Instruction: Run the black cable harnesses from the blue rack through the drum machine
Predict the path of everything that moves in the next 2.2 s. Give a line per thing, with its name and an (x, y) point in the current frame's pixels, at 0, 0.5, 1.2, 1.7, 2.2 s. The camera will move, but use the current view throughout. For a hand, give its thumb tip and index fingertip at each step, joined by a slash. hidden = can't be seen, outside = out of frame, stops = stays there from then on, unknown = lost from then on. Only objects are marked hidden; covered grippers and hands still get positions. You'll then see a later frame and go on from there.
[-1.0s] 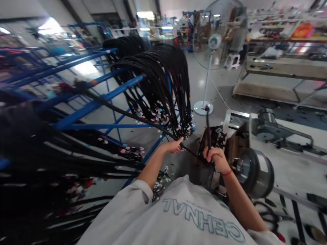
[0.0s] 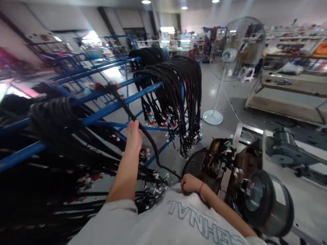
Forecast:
black cable harness with connectors: (159, 163) (190, 148) (227, 175) (193, 177) (230, 180)
left hand: (137, 117)/(136, 116) (189, 152)/(187, 159) (225, 184)/(218, 184) (186, 170)/(177, 173) (233, 182)/(232, 182)
right hand: (187, 189)/(182, 194) (195, 145)/(190, 143) (248, 161)/(246, 165) (227, 178)/(222, 174) (249, 189)/(248, 188)

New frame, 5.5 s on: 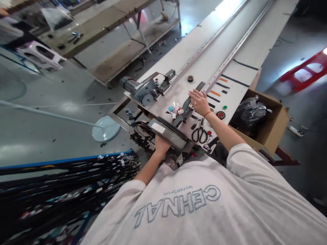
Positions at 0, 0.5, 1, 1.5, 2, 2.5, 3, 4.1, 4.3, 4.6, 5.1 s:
black cable harness with connectors: (166, 133) (158, 146) (156, 154) (154, 164) (163, 145) (163, 143) (161, 145) (161, 150) stops
left hand: (171, 137)/(171, 133) (161, 149)/(160, 151) (156, 162)/(156, 167) (151, 178)/(151, 182) (164, 147)/(165, 151) (162, 146)/(164, 150) (163, 147)/(164, 150) (161, 153)/(164, 155) stops
right hand: (193, 99)/(189, 97) (217, 110)/(222, 107) (218, 112)/(224, 108) (198, 131)/(199, 125) (214, 127)/(228, 129) stops

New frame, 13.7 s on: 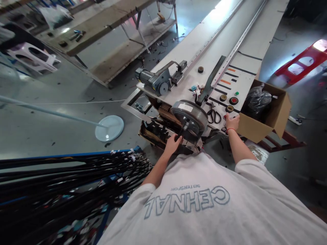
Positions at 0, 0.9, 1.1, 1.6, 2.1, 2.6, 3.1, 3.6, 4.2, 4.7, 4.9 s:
black cable harness with connectors: (178, 135) (175, 143) (176, 141) (176, 140) (177, 141) (177, 140) (178, 139) (174, 146) (177, 140) (174, 143) (173, 146)
left hand: (181, 136)/(180, 138) (177, 146)/(175, 152) (179, 144)/(178, 149) (178, 142)/(177, 148) (179, 143)/(178, 148) (179, 143)/(178, 148) (180, 143)/(180, 146) (173, 154)/(173, 159) (180, 141)/(180, 145) (175, 148)/(174, 152) (175, 150)/(174, 155)

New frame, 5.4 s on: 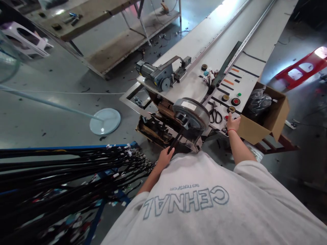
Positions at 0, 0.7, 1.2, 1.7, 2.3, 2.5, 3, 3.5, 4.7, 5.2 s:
black cable harness with connectors: (173, 144) (176, 139) (177, 138) (167, 146) (169, 144) (171, 143) (177, 135) (184, 128) (187, 117) (184, 115)
left hand: (174, 149)/(173, 154) (178, 141)/(176, 147) (178, 142)/(178, 145) (160, 162)/(158, 168) (166, 154)/(163, 161) (170, 149)/(167, 156) (178, 139)/(177, 143) (181, 129)/(182, 130) (186, 119)/(191, 123) (187, 117)/(181, 117)
right hand: (229, 113)/(238, 116) (226, 115)/(238, 117) (227, 114)/(238, 117) (226, 115)/(237, 117) (226, 115)/(238, 117) (226, 115)/(237, 117) (226, 115)/(237, 118) (201, 95)/(202, 99) unknown

